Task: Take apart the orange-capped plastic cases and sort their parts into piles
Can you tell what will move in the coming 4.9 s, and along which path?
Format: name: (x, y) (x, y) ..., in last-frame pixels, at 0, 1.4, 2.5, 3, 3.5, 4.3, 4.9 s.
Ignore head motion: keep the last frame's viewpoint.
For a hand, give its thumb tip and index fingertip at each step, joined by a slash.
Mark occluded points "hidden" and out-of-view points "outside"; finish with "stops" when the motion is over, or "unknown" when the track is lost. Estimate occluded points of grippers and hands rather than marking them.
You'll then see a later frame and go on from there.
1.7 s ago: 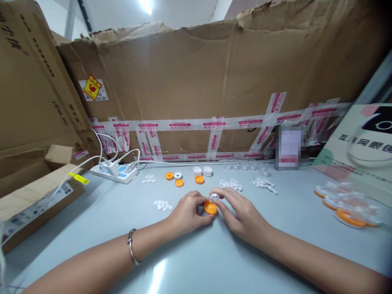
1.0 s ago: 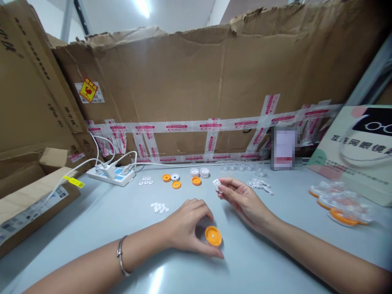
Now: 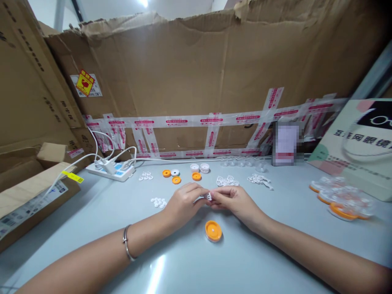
white lens holder stem: (209, 197) (204, 190) (197, 186) (201, 189) (206, 192) (202, 189) (201, 187)
white lens basket lid: hidden (211, 190) (228, 181) hidden hidden hidden hidden
left hand: (208, 198)/(211, 197) (205, 194)/(206, 189) (199, 189)/(204, 181) (201, 191)/(198, 187) (205, 195)/(205, 193) (199, 187)/(203, 185) (202, 191)/(204, 184)
right hand: (207, 195)/(204, 196) (209, 195)/(208, 188) (229, 178)/(228, 181) (217, 185)/(214, 185) (209, 196)/(204, 193) (197, 188)/(203, 187) (203, 185)/(202, 186)

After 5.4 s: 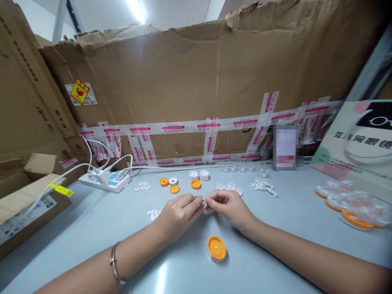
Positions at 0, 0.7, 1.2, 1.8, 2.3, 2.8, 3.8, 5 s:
white lens holder stem: (204, 203) (205, 204) (202, 199) (199, 198) (195, 192) (194, 193) (201, 202) (259, 186)
white lens basket lid: hidden hidden hidden (205, 200) (212, 189) (230, 184) hidden hidden
left hand: (202, 208)/(206, 203) (202, 207)/(205, 205) (203, 205)/(198, 198) (203, 203)/(197, 197) (201, 197)/(195, 191) (199, 197)/(197, 192) (201, 203)/(203, 206) (209, 229)/(212, 222)
right hand: (203, 201)/(204, 204) (205, 200)/(207, 204) (205, 197)/(203, 195) (203, 205)/(201, 198) (211, 192)/(209, 186) (232, 183)/(229, 184) (215, 190)/(213, 191) (257, 188)/(261, 183)

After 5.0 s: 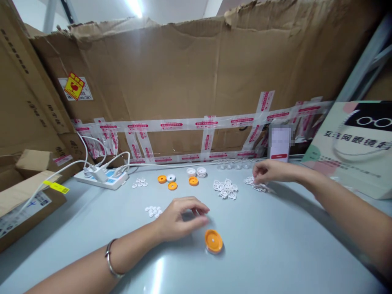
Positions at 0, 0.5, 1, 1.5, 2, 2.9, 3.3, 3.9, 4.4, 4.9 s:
orange round cap: (214, 240) (212, 236) (215, 227) (205, 184) stops
white round gear housing: hidden hidden (212, 240) (213, 238) (212, 237) (212, 236) (213, 236) (211, 234) (211, 231) (211, 231)
small white gear: hidden hidden hidden hidden hidden hidden hidden (165, 205) (158, 208) hidden
left hand: (207, 222)/(210, 216) (213, 258)/(209, 232) (208, 250)/(210, 229) (208, 252)/(209, 231) (208, 251)/(209, 230) (211, 230)/(215, 236) (207, 233)/(209, 233) (161, 204)/(163, 208) (155, 205)/(155, 208) (173, 202)/(170, 209)
right hand: (253, 184)/(256, 179) (216, 258)/(211, 232) (221, 236)/(210, 222) (205, 187)/(200, 178) (203, 192)/(205, 188) (214, 251)/(211, 236) (214, 250)/(209, 232) (214, 249)/(207, 230) (213, 245)/(207, 228) (213, 245)/(207, 228)

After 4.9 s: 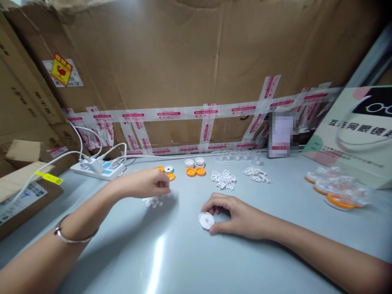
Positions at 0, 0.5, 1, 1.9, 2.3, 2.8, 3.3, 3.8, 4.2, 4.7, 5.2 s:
white round gear housing: (206, 220) (206, 223) (206, 224) (205, 218) (205, 218) (207, 214) stops
left hand: (168, 192)/(166, 199) (211, 224)/(213, 225) (210, 222)/(208, 222) (144, 191)/(147, 194) (153, 197)/(150, 200) (204, 209)/(200, 211) (203, 209)/(199, 213) (203, 208)/(196, 212) (204, 210)/(200, 212) stops
right hand: (209, 234)/(203, 217) (206, 235)/(209, 221) (207, 235)/(210, 221) (206, 233)/(203, 217) (206, 231)/(203, 217) (206, 220)/(203, 213) stops

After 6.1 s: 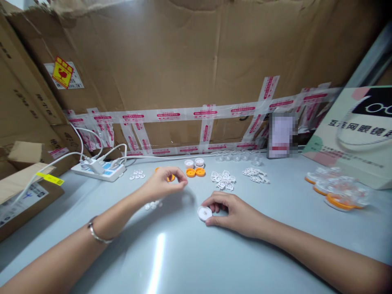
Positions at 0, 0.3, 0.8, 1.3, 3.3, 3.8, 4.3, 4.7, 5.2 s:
white round gear housing: (205, 213) (205, 213) (205, 213) (207, 202) (157, 177) stops
small white gear: (185, 184) (140, 178) (130, 192) hidden hidden hidden hidden hidden hidden
white center gear: hidden hidden hidden (205, 215) (208, 215) (198, 205) (139, 167) (141, 166) (142, 171)
orange-capped plastic case: hidden hidden hidden (318, 176) (318, 176) (316, 174) (279, 181) (227, 190) (206, 208)
clear plastic cup cover: hidden hidden hidden hidden hidden hidden hidden (231, 184) (211, 202)
left hand: (184, 183)/(183, 185) (139, 182)/(137, 182) (127, 192)/(126, 194) (188, 194)/(191, 192) (205, 215)/(210, 214) (195, 201)/(196, 204) (141, 167)/(142, 169) (148, 161)/(147, 163) (217, 218)/(205, 209)
right hand: (205, 223)/(202, 212) (206, 223)/(203, 213) (207, 224)/(202, 214) (206, 212)/(203, 200) unknown

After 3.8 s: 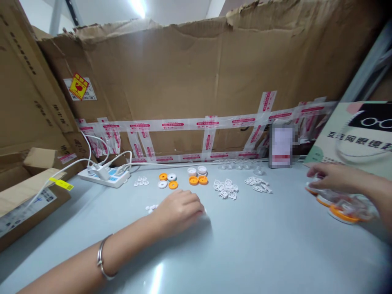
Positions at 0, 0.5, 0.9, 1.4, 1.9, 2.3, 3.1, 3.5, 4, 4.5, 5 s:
white center gear: (203, 212) (145, 174) (147, 173) (148, 178) stops
orange-capped plastic case: (315, 185) (278, 191) (231, 198) (212, 214) (209, 206) (205, 204) (205, 205) (207, 211) (204, 212) (203, 215) (205, 216)
clear plastic cup cover: hidden hidden (234, 193) (216, 209) (209, 199) (208, 199) (208, 199) (212, 196) (252, 158) (246, 166) (246, 166)
left hand: (200, 209)/(201, 211) (147, 173)/(147, 176) (154, 168)/(153, 170) (221, 226)/(209, 217) (214, 212)/(213, 210) (213, 213)/(211, 211) (213, 214)/(213, 212) (211, 217)/(214, 216) (210, 220)/(213, 219) (211, 224)/(211, 219) (213, 232)/(202, 221)

